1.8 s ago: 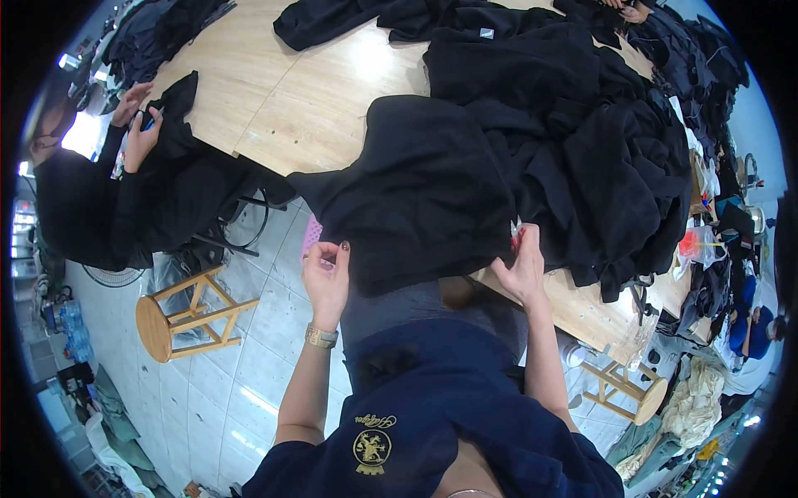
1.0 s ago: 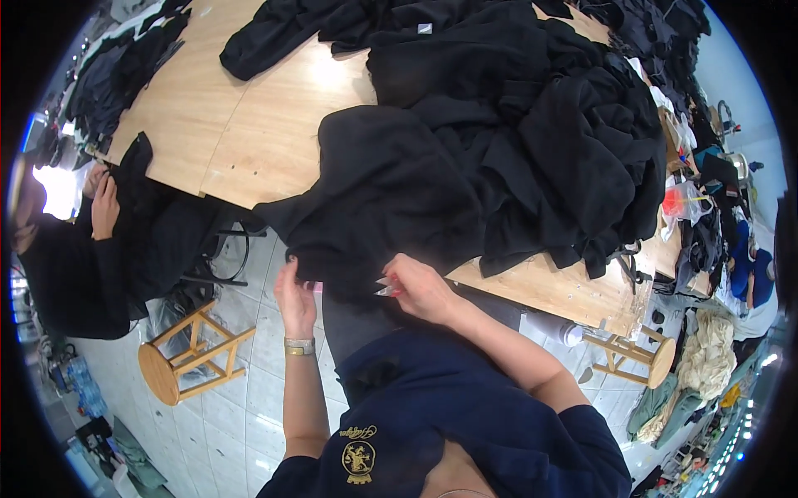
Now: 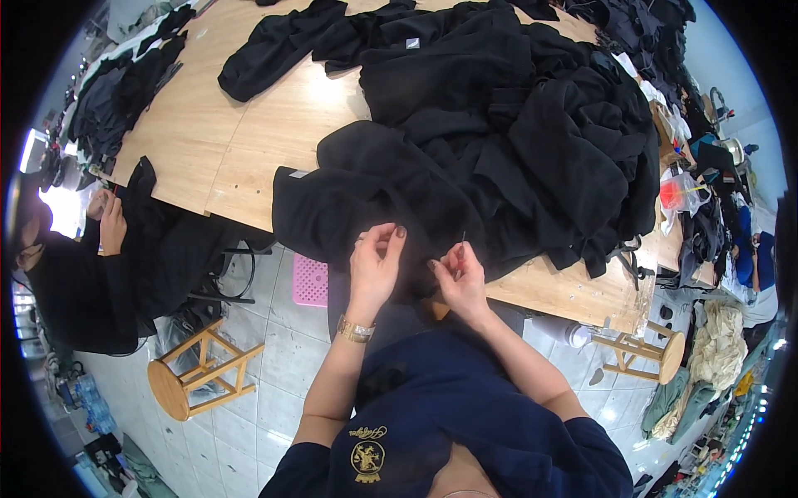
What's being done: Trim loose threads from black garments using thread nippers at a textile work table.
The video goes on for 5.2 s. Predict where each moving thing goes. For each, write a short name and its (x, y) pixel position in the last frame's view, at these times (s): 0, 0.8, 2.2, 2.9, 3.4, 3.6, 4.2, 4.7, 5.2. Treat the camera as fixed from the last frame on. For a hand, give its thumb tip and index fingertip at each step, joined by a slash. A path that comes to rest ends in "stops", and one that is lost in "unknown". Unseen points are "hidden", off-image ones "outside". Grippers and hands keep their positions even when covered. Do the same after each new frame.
red-handled thread nippers: (463, 249) (454, 254) (422, 258) (421, 257) (443, 239) (467, 235) (458, 237) (405, 225) (385, 235)
black garment with gray label: (374, 212) (388, 209) (390, 207) (392, 206) (385, 206) (379, 209) (381, 210) (380, 202) (382, 200)
left hand: (398, 231)/(390, 231) (404, 257)/(401, 235) (399, 254)/(387, 247) (400, 254)/(388, 247) (419, 266)/(405, 238) (410, 266)/(395, 239) (377, 220)/(362, 205) (351, 225)/(336, 216) (360, 234)/(332, 224)
right hand: (434, 262)/(451, 266) (441, 254)/(454, 255) (416, 269)/(438, 267) (417, 267)/(437, 265) (433, 250)/(451, 250) (451, 239)/(469, 243) (440, 247)/(461, 244) (393, 242)/(416, 237) (381, 247)/(404, 242)

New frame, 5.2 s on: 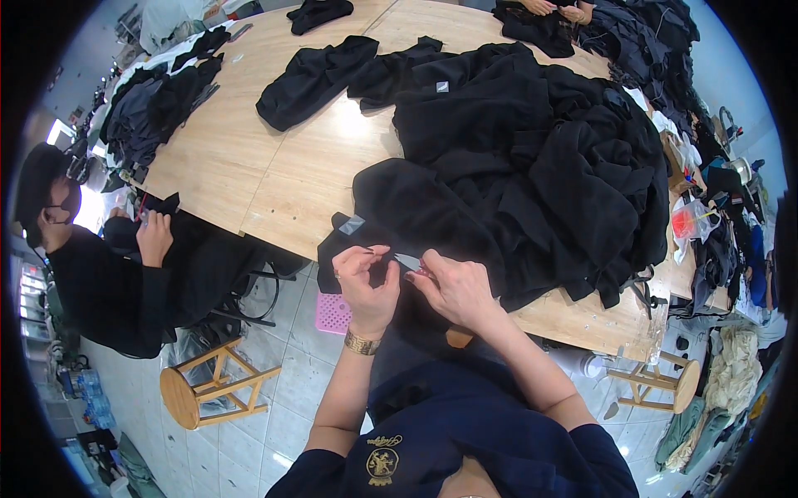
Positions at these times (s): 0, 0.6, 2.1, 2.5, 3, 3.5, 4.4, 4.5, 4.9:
red-handled thread nippers: (415, 265) (469, 244) (473, 250) (452, 268) (468, 257) (427, 281) (425, 281) (426, 284) (426, 295)
black garment with gray label: (414, 233) (408, 247) (415, 258) (419, 249) stops
left hand: (391, 263)/(368, 252) (336, 243)/(313, 233) (379, 304)/(388, 308) (376, 290)/(387, 282) (383, 287)/(390, 274) (392, 291)/(391, 282) (394, 289)/(397, 282) (389, 290)/(393, 280) (393, 296)/(401, 287)
right hand: (412, 276)/(432, 273) (458, 252)/(476, 259) (454, 262)/(471, 260) (434, 279)/(451, 272) (444, 268)/(446, 268) (422, 293)/(440, 287) (418, 294)/(440, 288) (420, 295)/(441, 289) (417, 296)/(420, 277)

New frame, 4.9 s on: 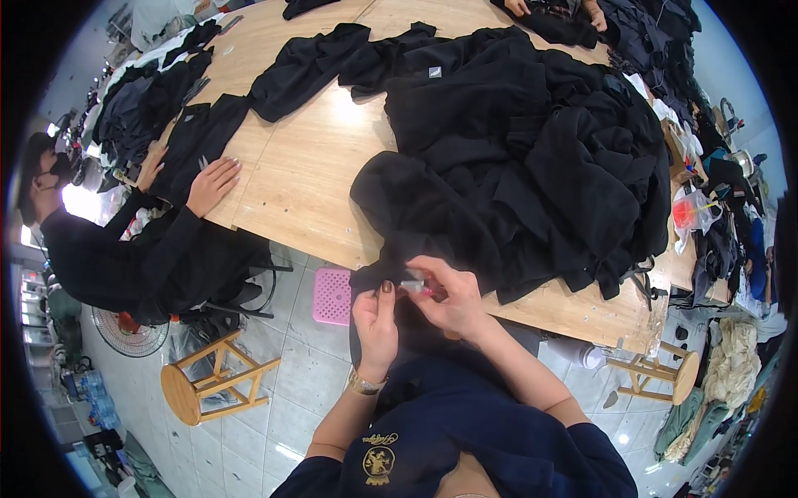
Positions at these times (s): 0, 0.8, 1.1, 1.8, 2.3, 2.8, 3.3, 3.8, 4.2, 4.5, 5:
red-handled thread nippers: (420, 288) (420, 279) (416, 280) (425, 292) (436, 270) (438, 261) (422, 278) (429, 282) (474, 237) (471, 232) (482, 232)
left hand: (387, 288)/(395, 280) (380, 285)/(382, 274) (387, 288)/(389, 278) (394, 290)/(393, 284) (391, 284)/(387, 278) (400, 286)/(395, 282) (394, 282)/(389, 282) (395, 283)/(394, 277) (400, 280)/(385, 264) (403, 269)/(389, 237) (389, 250)/(395, 255)
right hand: (411, 289)/(413, 270) (412, 290)/(429, 284) (410, 290)/(428, 285) (407, 283)/(409, 270) (422, 273)/(421, 263) (428, 271)/(427, 268) (415, 290)/(429, 285) (411, 289)/(431, 274) (443, 254)/(459, 256) (445, 260)/(460, 254) (452, 249)/(471, 246)

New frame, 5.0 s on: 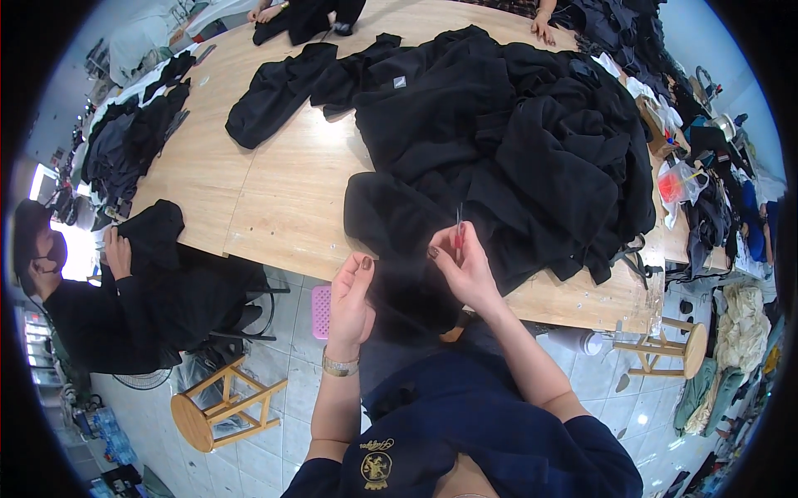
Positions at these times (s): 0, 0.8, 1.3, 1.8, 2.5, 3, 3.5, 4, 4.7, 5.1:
red-handled thread nippers: (459, 233) (448, 260) (428, 280) (433, 276) (429, 276) (431, 275) (431, 278) (434, 266) (444, 277) (474, 246)
left hand: (369, 261)/(375, 265) (357, 256)/(369, 260) (368, 257)/(375, 271) (355, 254)/(369, 249) (363, 254)/(374, 258) (364, 254)/(376, 260) (362, 252)/(374, 263) (365, 254)/(377, 267) (339, 248)/(353, 255) (306, 254)/(295, 252)
right hand: (432, 253)/(450, 248) (440, 271)/(454, 270) (425, 294)/(447, 282) (428, 290)/(445, 276) (425, 289)/(447, 280) (427, 287)/(448, 279) (429, 292)/(446, 280) (427, 285)/(444, 275) (436, 277)/(435, 265) (461, 246)/(470, 236)

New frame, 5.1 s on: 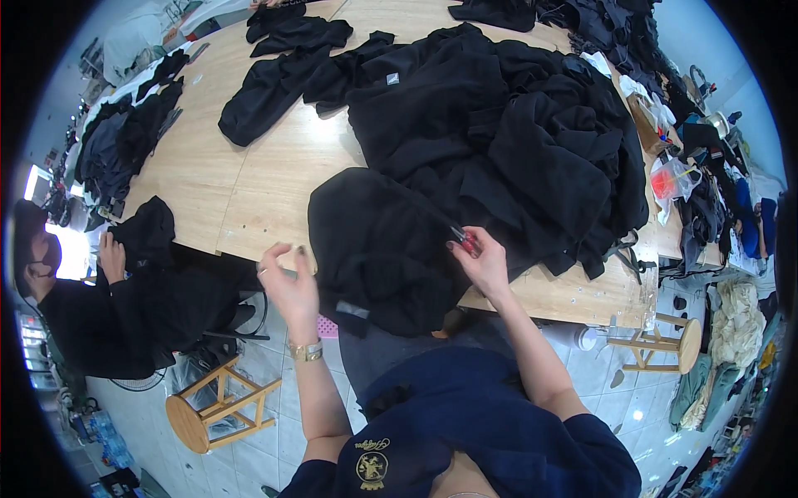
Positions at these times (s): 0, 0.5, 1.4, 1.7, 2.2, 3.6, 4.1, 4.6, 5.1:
red-handled thread nippers: (466, 242) (472, 235) (427, 248) (442, 241) (467, 233) (482, 227) (460, 233) (428, 255) (470, 229)
black garment with gray label: (384, 253) (396, 255) (396, 281) (398, 278) (398, 271) (387, 269) (401, 271) (398, 270) (396, 266)
left hand: (299, 251)/(287, 250) (400, 209)/(403, 201) (394, 224)/(404, 232) (388, 220)/(399, 222) (371, 227)/(365, 218) (430, 271)/(423, 236) (414, 254)/(401, 245) (409, 254)/(400, 246) (361, 227)/(349, 218)
right hand: (453, 242)/(463, 232) (460, 238)/(466, 242) (419, 256)/(438, 256) (430, 250)/(448, 253) (448, 245)/(466, 245) (452, 245)/(470, 244) (447, 242)/(462, 250) (421, 268)/(445, 270) (460, 239)/(475, 248)

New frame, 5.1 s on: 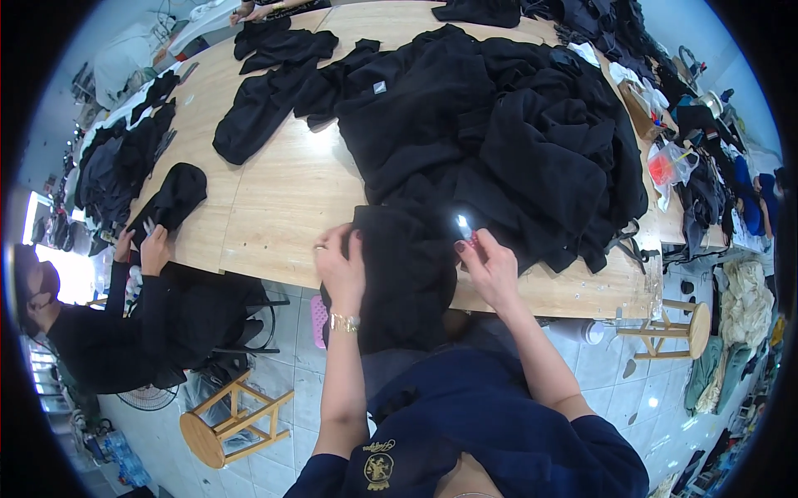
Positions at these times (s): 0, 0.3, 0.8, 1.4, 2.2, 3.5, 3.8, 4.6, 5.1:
red-handled thread nippers: (468, 233) (468, 236) (487, 228) (460, 235) (444, 257) (419, 261) (451, 242) (460, 245) (418, 275)
black garment with gray label: (397, 274) (388, 273) (385, 281) (378, 278) (389, 286) stops
left hand: (360, 238)/(347, 229) (312, 222)/(310, 222) (447, 319)/(449, 310) (422, 288)/(405, 275) (367, 289)/(361, 278) (378, 289)/(386, 274) (382, 282)/(379, 277) (366, 272)/(367, 272) (361, 267)/(359, 267)
right hand: (458, 244)/(474, 252) (456, 246)/(475, 255) (470, 231)/(476, 240) (438, 268)/(446, 256) (447, 268)/(452, 253) (419, 280)/(422, 268) (430, 268)/(444, 260) (425, 276)/(450, 270) (415, 287)/(435, 278)

